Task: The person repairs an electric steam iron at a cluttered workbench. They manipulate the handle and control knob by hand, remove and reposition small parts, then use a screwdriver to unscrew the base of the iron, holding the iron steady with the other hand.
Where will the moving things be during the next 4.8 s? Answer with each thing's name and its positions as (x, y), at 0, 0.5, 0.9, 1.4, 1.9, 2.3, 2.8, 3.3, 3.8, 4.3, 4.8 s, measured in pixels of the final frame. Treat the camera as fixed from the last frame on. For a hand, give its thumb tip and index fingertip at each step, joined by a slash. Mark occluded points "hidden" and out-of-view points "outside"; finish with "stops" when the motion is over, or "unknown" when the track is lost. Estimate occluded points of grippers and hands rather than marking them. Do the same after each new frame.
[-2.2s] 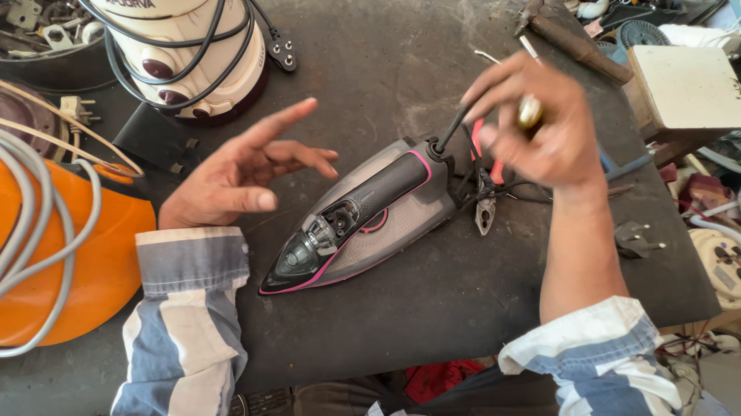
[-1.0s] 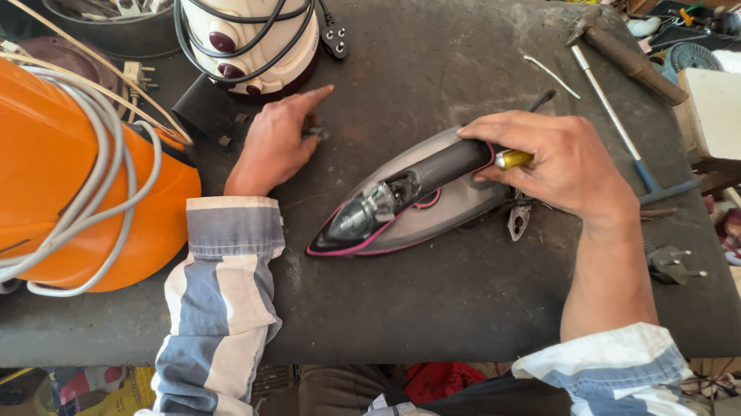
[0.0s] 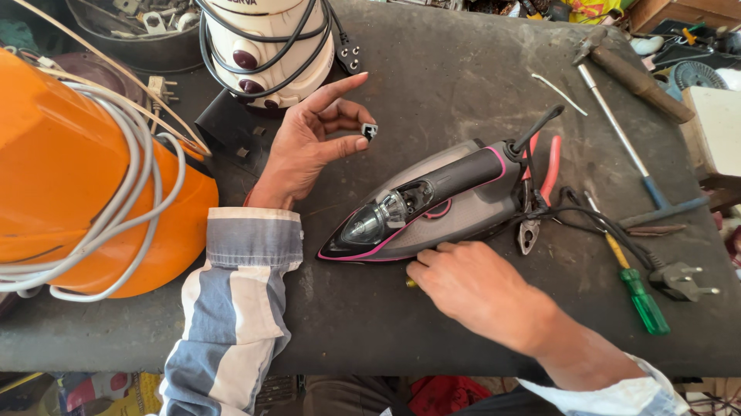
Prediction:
small yellow screwdriver: (412, 283) (442, 274) stops
small grey plastic button: (369, 131) (406, 162) (410, 172) (417, 189) (428, 192) (430, 169) (413, 190) (408, 189) (408, 191) (414, 191) (417, 198)
left hand: (370, 149)/(364, 78) (410, 182)/(408, 85) (418, 193)/(418, 84) (385, 147)/(398, 92) (392, 149)/(403, 105) (395, 152)/(405, 107) (396, 155)/(407, 113) (399, 158)/(409, 116) (387, 176)/(421, 131) (395, 202)/(427, 144) (395, 203)/(428, 146)
right hand: (429, 288)/(426, 277) (443, 171)/(443, 152) (419, 183)/(423, 154) (426, 198)/(422, 172) (439, 197)/(421, 178) (442, 196)/(436, 181) (427, 197)/(406, 174) (420, 198)/(399, 172) (419, 197)/(397, 173) (425, 194)/(412, 174) (426, 205)/(416, 178)

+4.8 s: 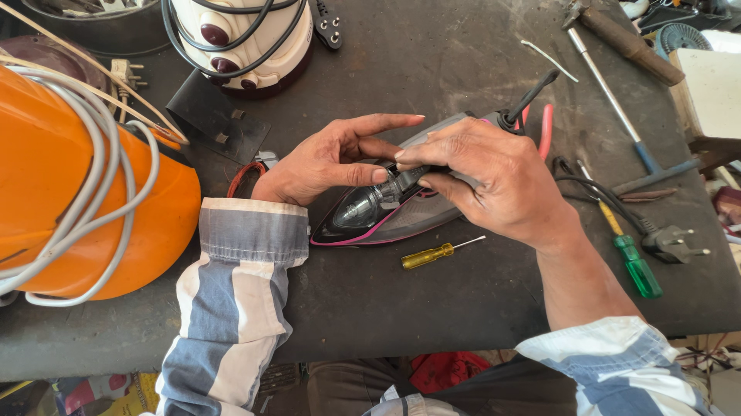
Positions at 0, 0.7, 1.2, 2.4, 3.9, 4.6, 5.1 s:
left hand: (387, 184)/(418, 122) (387, 186)/(418, 122) (386, 186)/(419, 124) (389, 189)/(421, 120) (404, 190)/(429, 121) (404, 184)/(426, 120) (406, 175)/(414, 105)
right hand: (419, 183)/(407, 156) (420, 188)/(411, 163) (420, 192)/(407, 167) (421, 192)/(408, 169) (429, 166)/(424, 156) (430, 192)/(421, 166) (430, 194)/(419, 156)

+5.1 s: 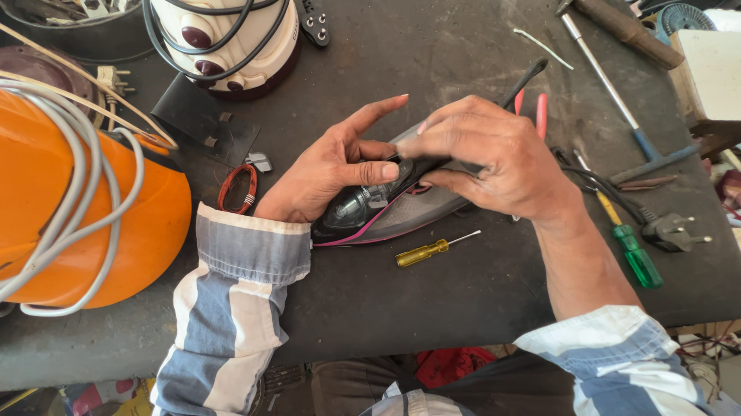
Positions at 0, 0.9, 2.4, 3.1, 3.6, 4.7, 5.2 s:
small grey plastic button: (406, 168) (404, 172) (433, 144) (415, 153) (410, 160) (398, 174) (396, 179)
left hand: (397, 172)/(405, 100) (397, 177)/(409, 105) (389, 143)/(419, 105) (375, 111)/(422, 99) (391, 138)/(422, 102) (386, 180)/(410, 101) (381, 181)/(410, 103)
right hand: (424, 190)/(409, 152) (415, 192)/(405, 157) (442, 156)/(439, 126) (422, 150)/(413, 132) (416, 157)/(411, 141) (416, 166)/(399, 163) (420, 174)/(397, 169)

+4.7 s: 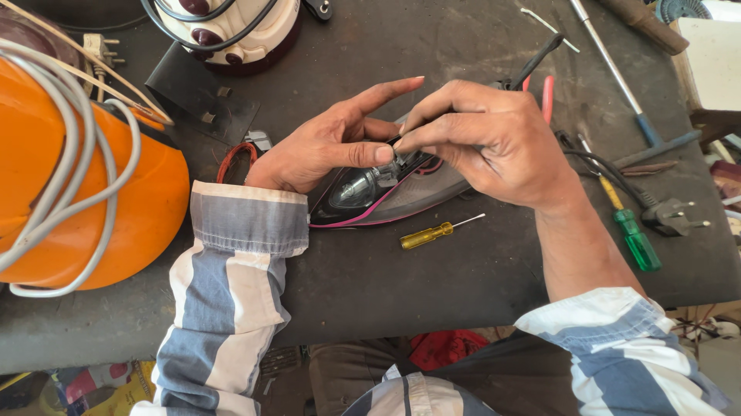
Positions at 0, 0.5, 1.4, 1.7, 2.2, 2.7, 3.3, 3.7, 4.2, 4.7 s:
small grey plastic button: (404, 155) (402, 160) (406, 158) (406, 159) (406, 161) (416, 156) (417, 151) (417, 142) (412, 131) (402, 139)
left hand: (393, 160)/(416, 80) (388, 161)/(416, 82) (394, 163)/(416, 84) (396, 164)/(418, 83) (396, 165)/(419, 83) (407, 166)/(425, 81) (407, 163)/(419, 77) (396, 155)/(398, 48) (405, 151)/(400, 61) (397, 158)/(404, 73)
right hand: (422, 147)/(406, 143) (426, 155)/(404, 149) (416, 171)/(404, 138) (415, 165)/(404, 140) (417, 162)/(408, 145) (424, 166)/(413, 134) (433, 152)/(430, 131) (430, 148)/(437, 126) (425, 138)/(426, 119) (418, 138)/(413, 121)

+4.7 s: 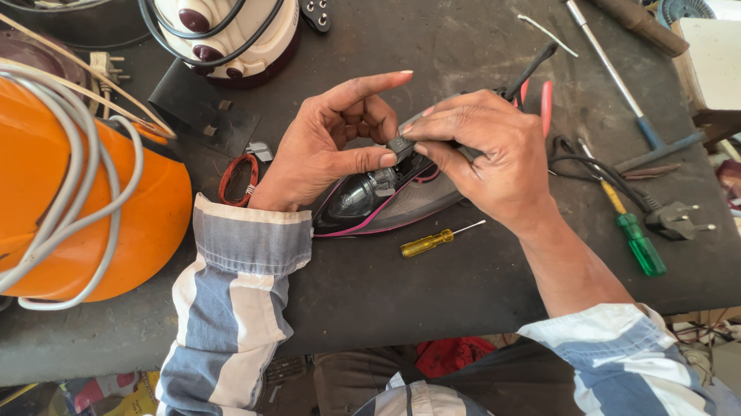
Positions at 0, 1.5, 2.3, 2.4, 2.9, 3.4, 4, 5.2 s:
grey and pink steam iron: (416, 178) (446, 172) (401, 175) (404, 174) (400, 177) (402, 186) (415, 193) (411, 193)
small grey plastic button: (401, 148) (472, 204) (496, 249) (489, 248) (477, 211) (476, 239) (483, 249) (488, 241)
left hand: (396, 167)/(401, 83) (396, 251)/(437, 115) (443, 231)/(401, 140) (449, 233)/(393, 141) (462, 234)/(421, 166) (460, 252)/(428, 213) (473, 256)/(456, 228) (474, 256)/(467, 232)
right hand: (416, 146)/(411, 130) (488, 211)/(496, 184) (504, 269)/(513, 246) (493, 269)/(502, 245) (476, 229)/(488, 212) (471, 255)/(483, 245) (482, 259)/(502, 230) (484, 256)/(505, 225)

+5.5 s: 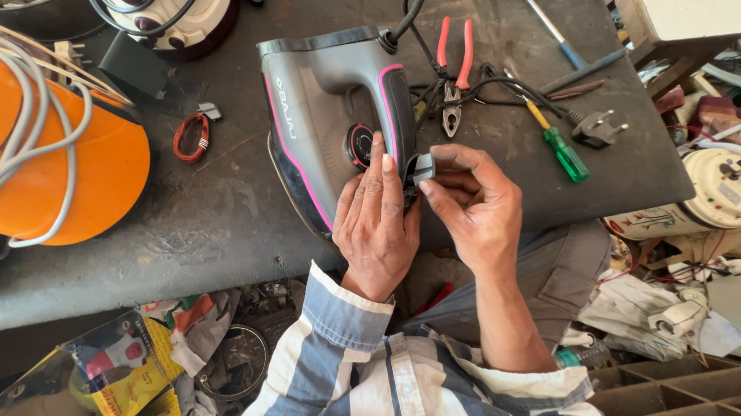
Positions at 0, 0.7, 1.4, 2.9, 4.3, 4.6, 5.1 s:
grey and pink steam iron: (340, 129) (340, 130) (335, 130) (335, 130) (324, 137) stops
left hand: (413, 185)/(384, 152) (410, 189)/(379, 150) (408, 186)/(369, 147) (405, 184)/(370, 145) (363, 167)/(254, 103) stops
right hand: (421, 185)/(435, 149) (418, 187)/(428, 153) (417, 185)/(423, 148) (409, 178)/(419, 149) (335, 122)/(339, 85) (329, 126)/(321, 72) (329, 130)/(320, 76)

